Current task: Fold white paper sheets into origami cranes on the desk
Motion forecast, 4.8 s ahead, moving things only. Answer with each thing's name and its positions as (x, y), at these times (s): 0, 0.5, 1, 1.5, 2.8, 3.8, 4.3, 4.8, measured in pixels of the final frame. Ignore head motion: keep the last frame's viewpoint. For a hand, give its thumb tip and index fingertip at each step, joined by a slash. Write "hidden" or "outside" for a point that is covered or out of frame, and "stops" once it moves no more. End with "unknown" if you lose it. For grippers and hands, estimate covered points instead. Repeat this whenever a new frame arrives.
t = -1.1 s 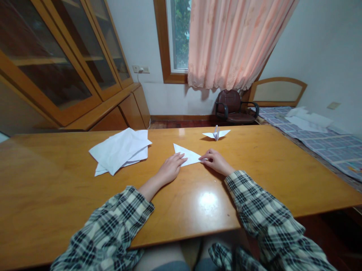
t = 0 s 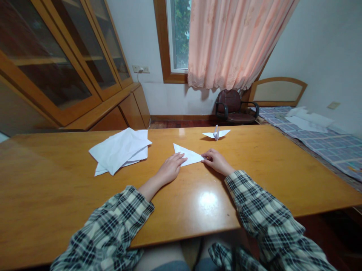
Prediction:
folded white origami paper: (188, 156) (188, 156) (188, 156) (188, 156) (188, 157) (191, 153) (191, 150) (192, 149)
left hand: (180, 164)/(187, 160) (179, 164)/(187, 159) (179, 164)/(187, 159) (179, 165)/(187, 160) (190, 175)/(185, 158) (178, 161)/(182, 154) (176, 161)/(183, 150) (180, 163)/(186, 154)
right hand: (202, 161)/(201, 158) (202, 161)/(201, 158) (202, 161)/(201, 158) (202, 160)/(201, 159) (194, 168)/(191, 168) (198, 163)/(194, 162) (199, 160)/(196, 155) (194, 156)/(193, 148)

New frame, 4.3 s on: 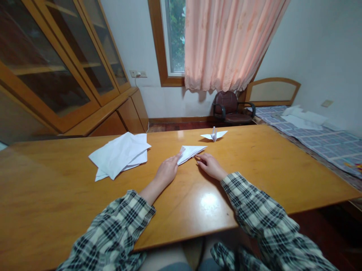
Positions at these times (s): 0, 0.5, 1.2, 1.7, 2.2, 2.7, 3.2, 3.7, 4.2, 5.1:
folded white origami paper: (189, 152) (191, 151) (184, 143) (187, 143) (187, 143) (182, 148) (184, 148) (184, 150) (180, 154) (182, 152)
left hand: (176, 163)/(182, 153) (180, 166)/(185, 156) (181, 162)/(183, 151) (184, 159)/(186, 150) (188, 157)/(182, 149) (184, 154)/(181, 148) (180, 155)/(179, 146) (180, 154)/(179, 147) (177, 150)/(180, 149) (178, 152)/(182, 150)
right hand: (198, 162)/(195, 156) (193, 158)/(191, 151) (185, 151)/(184, 145) (192, 145)/(188, 144) (188, 149)/(186, 145) (185, 155)/(182, 150) (186, 154)/(187, 146) (189, 152)/(186, 147) (190, 155)/(183, 147) (194, 153)/(186, 148)

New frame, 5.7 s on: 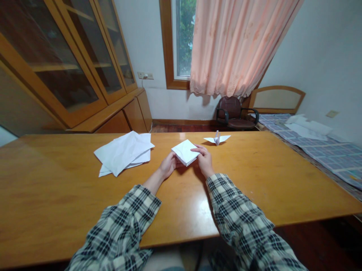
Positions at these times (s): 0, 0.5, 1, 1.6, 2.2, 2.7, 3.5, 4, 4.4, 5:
left hand: (177, 151)/(186, 151) (185, 154)/(186, 152) (186, 156)/(185, 151) (187, 158)/(186, 151) (185, 154)/(185, 150) (181, 150)/(182, 152) (179, 149)/(182, 151) (178, 149)/(181, 151) (181, 150)/(183, 152) (184, 153)/(183, 155)

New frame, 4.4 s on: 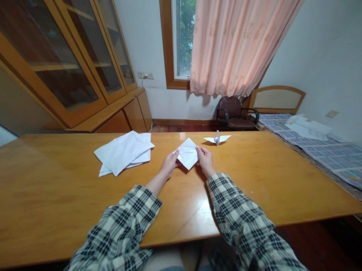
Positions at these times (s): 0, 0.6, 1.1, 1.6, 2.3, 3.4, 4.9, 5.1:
folded white origami paper: (188, 154) (187, 151) (184, 149) (186, 150) (184, 157) (186, 164) stops
left hand: (181, 150)/(183, 151) (184, 153)/(183, 154) (181, 151)/(180, 153) (182, 152)/(181, 152) (178, 154)/(176, 148) (179, 162)/(184, 158) (185, 167)/(187, 165) (185, 167)/(187, 165)
right hand: (197, 147)/(194, 149) (197, 147)/(195, 151) (197, 147)/(195, 153) (198, 146)/(197, 154) (196, 150)/(196, 156) (194, 159)/(198, 161) (198, 161)/(195, 159) (198, 161)/(194, 159)

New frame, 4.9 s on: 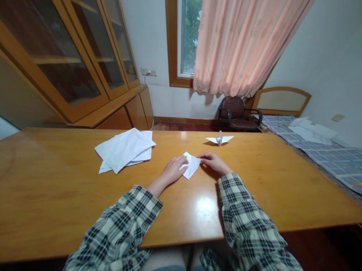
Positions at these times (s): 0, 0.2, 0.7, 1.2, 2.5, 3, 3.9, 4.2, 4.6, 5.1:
left hand: (186, 167)/(188, 164) (186, 167)/(188, 165) (187, 167)/(188, 165) (189, 169)/(189, 164) (191, 170)/(189, 159) (190, 172)/(191, 161) (191, 176)/(191, 160) stops
right hand: (199, 161)/(197, 159) (200, 161)/(196, 159) (198, 160)/(194, 157) (195, 159)/(192, 156) (190, 160)/(191, 159) (189, 159)/(191, 158) (194, 159)/(198, 156) (194, 157)/(198, 156) (194, 157)/(199, 156) (190, 167)/(194, 151)

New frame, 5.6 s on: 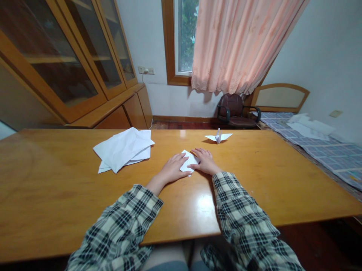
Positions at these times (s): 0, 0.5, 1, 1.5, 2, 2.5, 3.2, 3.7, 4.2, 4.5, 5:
left hand: (191, 174)/(189, 158) (184, 162)/(187, 157) (171, 166)/(182, 162) (177, 165)/(180, 163) (180, 160)/(180, 161) (183, 158)/(178, 161) (181, 159)/(179, 161) (179, 159)/(180, 158) (179, 159)/(182, 157) (179, 159)/(181, 156) (180, 160)/(185, 158)
right hand: (189, 166)/(192, 151) (191, 160)/(190, 158) (192, 160)/(188, 157) (192, 160)/(188, 159) (192, 160)/(188, 159) (192, 160)/(188, 159) (186, 164)/(188, 159) (188, 167)/(188, 159) (192, 171)/(189, 155) (193, 172)/(189, 155) (194, 172)/(188, 161)

